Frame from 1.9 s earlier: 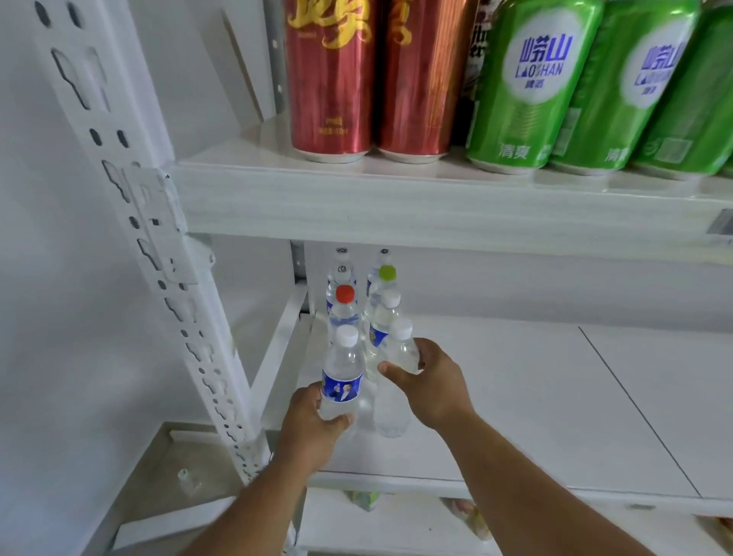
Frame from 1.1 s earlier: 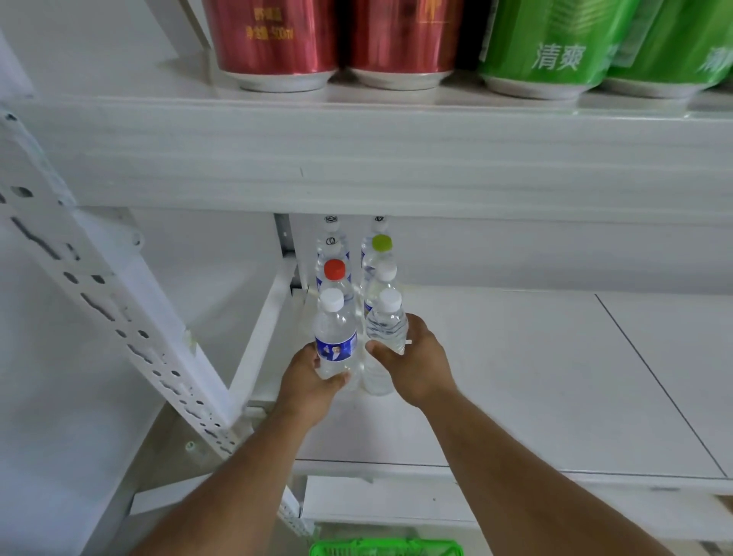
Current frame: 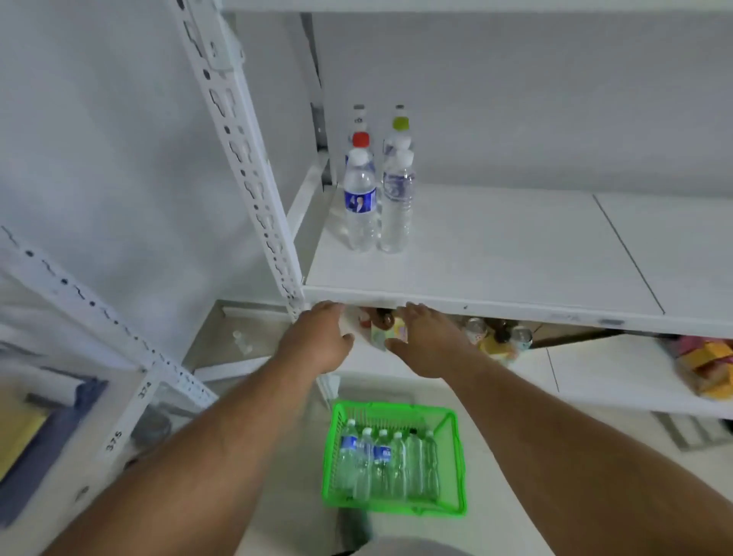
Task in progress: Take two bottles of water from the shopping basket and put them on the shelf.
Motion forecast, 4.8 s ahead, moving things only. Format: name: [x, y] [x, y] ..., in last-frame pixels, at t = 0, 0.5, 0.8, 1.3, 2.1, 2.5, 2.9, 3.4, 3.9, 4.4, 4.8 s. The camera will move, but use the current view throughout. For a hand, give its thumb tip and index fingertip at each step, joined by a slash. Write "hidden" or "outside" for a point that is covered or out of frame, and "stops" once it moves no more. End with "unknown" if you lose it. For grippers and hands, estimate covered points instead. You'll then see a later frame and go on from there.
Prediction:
water bottle with blue label: [347, 455] [347, 455] [347, 455] [347, 455] [347, 455] [359, 449] [358, 455] [359, 452] [346, 406] [314, 408] [346, 388]
unlabelled clear bottle with white cap: [364, 464] [364, 464] [364, 464] [364, 464] [364, 464] [377, 468] [374, 467] [379, 448] [379, 394] [375, 403] [435, 390]
left hand: [352, 335]/[341, 305] [368, 462]/[353, 423] [333, 473]/[322, 441] [327, 453]/[318, 439] [352, 463]/[343, 455] [366, 464]/[352, 453] [369, 462]/[356, 466] [367, 463]/[356, 467] [352, 434]/[342, 418] [324, 460]/[317, 413] [362, 439]/[349, 397]
right hand: [385, 337]/[401, 310] [407, 454]/[421, 417] [378, 469]/[398, 438] [352, 449]/[368, 432] [359, 442]/[368, 451] [380, 448]/[380, 453] [367, 447]/[378, 454] [372, 430]/[378, 434] [374, 369]/[385, 384] [362, 362]/[377, 370] [418, 345]/[429, 336]

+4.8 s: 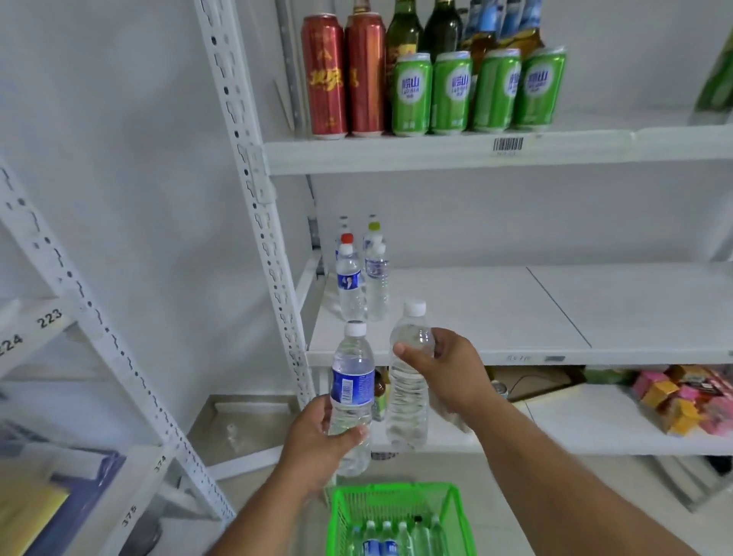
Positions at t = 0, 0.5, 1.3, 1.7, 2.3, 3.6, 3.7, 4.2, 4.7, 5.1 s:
water bottle with blue label: [352, 398] [371, 365] [349, 310] [347, 303] [347, 298] stops
unlabelled clear bottle with white cap: [410, 376] [421, 333] [383, 296] [379, 295] stops
left hand: [366, 435]/[355, 405] [385, 396]/[374, 369] [358, 327]/[345, 311] [357, 319]/[343, 304] [358, 314]/[345, 298] [360, 350]/[348, 329] [365, 359]/[354, 335] [410, 462]/[392, 426] [389, 518]/[374, 482] [376, 524]/[362, 489]
right hand: [396, 345]/[404, 348] [406, 310]/[409, 309] [369, 282]/[382, 276] [369, 281]/[384, 272] [369, 279]/[382, 266] [384, 340]/[398, 316] [388, 349]/[401, 322] [439, 454]/[443, 417] [433, 512]/[444, 477] [423, 526]/[441, 502]

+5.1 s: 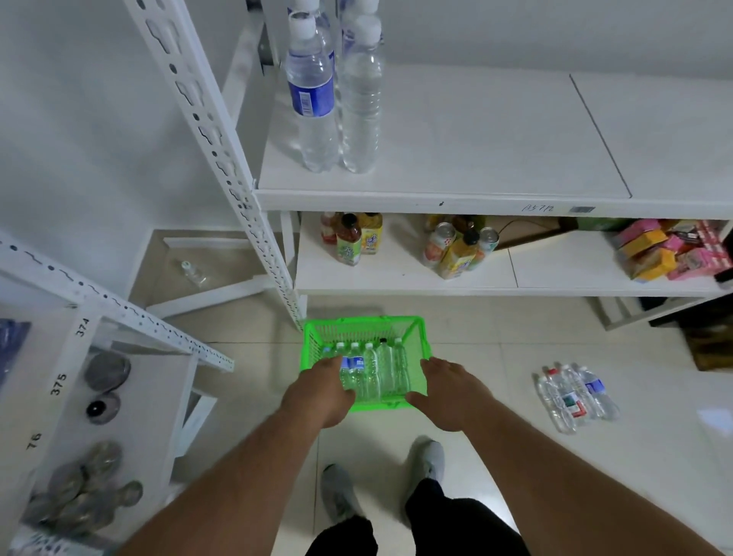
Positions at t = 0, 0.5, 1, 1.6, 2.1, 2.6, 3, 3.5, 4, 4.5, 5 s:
water bottle with blue label and gold emblem: [356, 369] [356, 369] [356, 369] [356, 369] [356, 369] [354, 370] [350, 365] [341, 342] [334, 338] [376, 305] [476, 240]
unlabelled clear bottle with white cap: [371, 370] [371, 370] [371, 370] [371, 370] [371, 370] [370, 370] [370, 365] [377, 332] [403, 311] [503, 269] [649, 177]
left hand: [355, 389]/[338, 351] [372, 370]/[349, 348] [376, 372]/[360, 362] [372, 378]/[361, 372] [363, 377]/[350, 373] [367, 378]/[348, 379] [363, 375]/[352, 374] [356, 362]/[344, 356] [349, 380]/[338, 353] [393, 364]/[375, 322] [500, 298]/[474, 256]
right hand: [407, 391]/[425, 363] [412, 358]/[423, 336] [402, 359]/[411, 346] [381, 359]/[390, 355] [367, 354]/[375, 356] [359, 359]/[367, 361] [361, 351]/[367, 356] [368, 319]/[373, 317] [391, 290]/[397, 280] [490, 226]/[491, 214] [638, 128]/[628, 115]

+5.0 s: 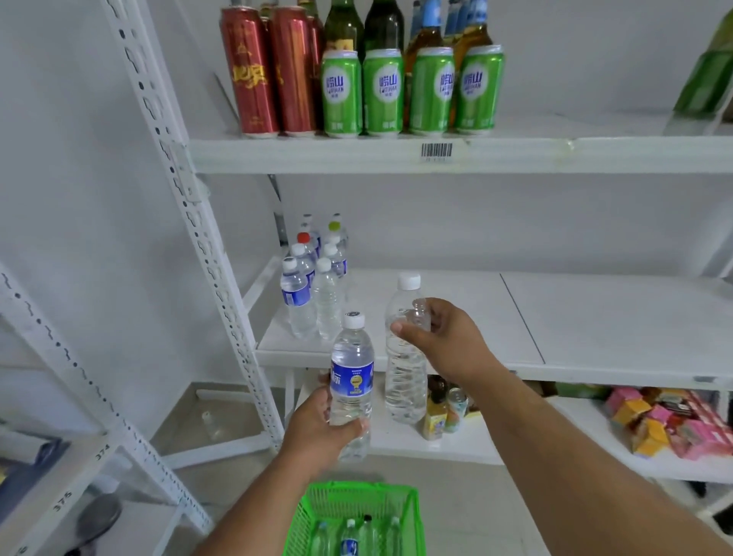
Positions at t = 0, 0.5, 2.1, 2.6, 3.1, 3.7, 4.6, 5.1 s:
water bottle with blue label and gold emblem: [352, 384] [373, 343] [379, 255] stops
unlabelled clear bottle with white cap: [407, 347] [421, 305] [405, 255] stops
left hand: [367, 426]/[355, 396] [388, 377]/[376, 354] [388, 269]/[378, 261] [387, 269]/[376, 259] [387, 270]/[375, 261] [386, 276]/[373, 260] [368, 374]/[368, 347] [335, 470]/[333, 435]
right hand: [395, 324]/[403, 317] [410, 282]/[419, 277] [400, 243]/[407, 242] unknown

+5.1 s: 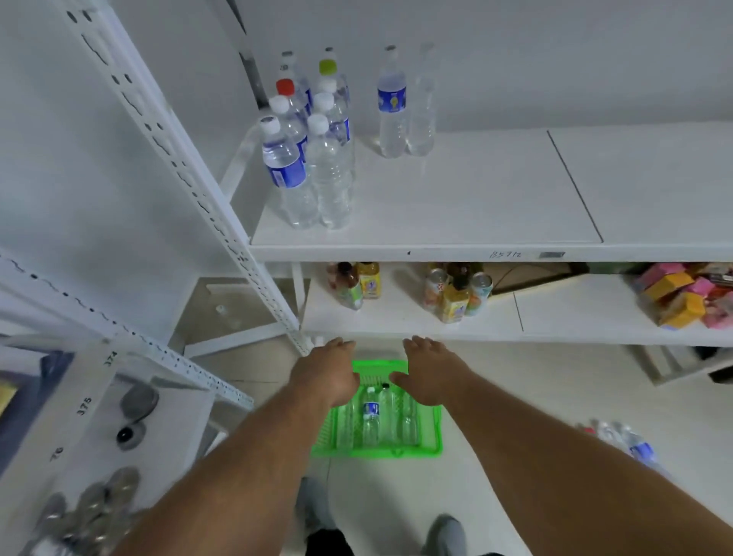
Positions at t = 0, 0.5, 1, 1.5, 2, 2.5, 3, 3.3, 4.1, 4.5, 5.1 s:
clear bottle with light blue cap: [346, 424] [346, 424] [346, 424] [346, 424] [345, 418] [341, 404] [313, 364] [281, 368] [404, 309] [429, 247] [412, 176]
water bottle with blue label: [370, 416] [370, 416] [370, 416] [370, 416] [362, 420] [360, 402] [344, 361] [324, 364] [509, 304] [536, 216] [480, 139]
left hand: [358, 372]/[352, 335] [300, 395]/[301, 372] [332, 411]/[322, 403] [348, 427]/[336, 422] [354, 429]/[338, 427] [348, 418]/[340, 415] [317, 397]/[307, 376] [280, 419]/[269, 381] [422, 368]/[403, 322] [451, 294]/[431, 255] [425, 205]/[409, 175]
right hand: [389, 372]/[409, 337] [348, 403]/[374, 387] [358, 395]/[373, 394] [365, 408]/[371, 403] [350, 405]/[363, 409] [352, 393]/[357, 392] [336, 354]/[344, 346] [309, 355]/[324, 337] [490, 278]/[502, 255] [523, 192]/[533, 170] [467, 124]/[480, 105]

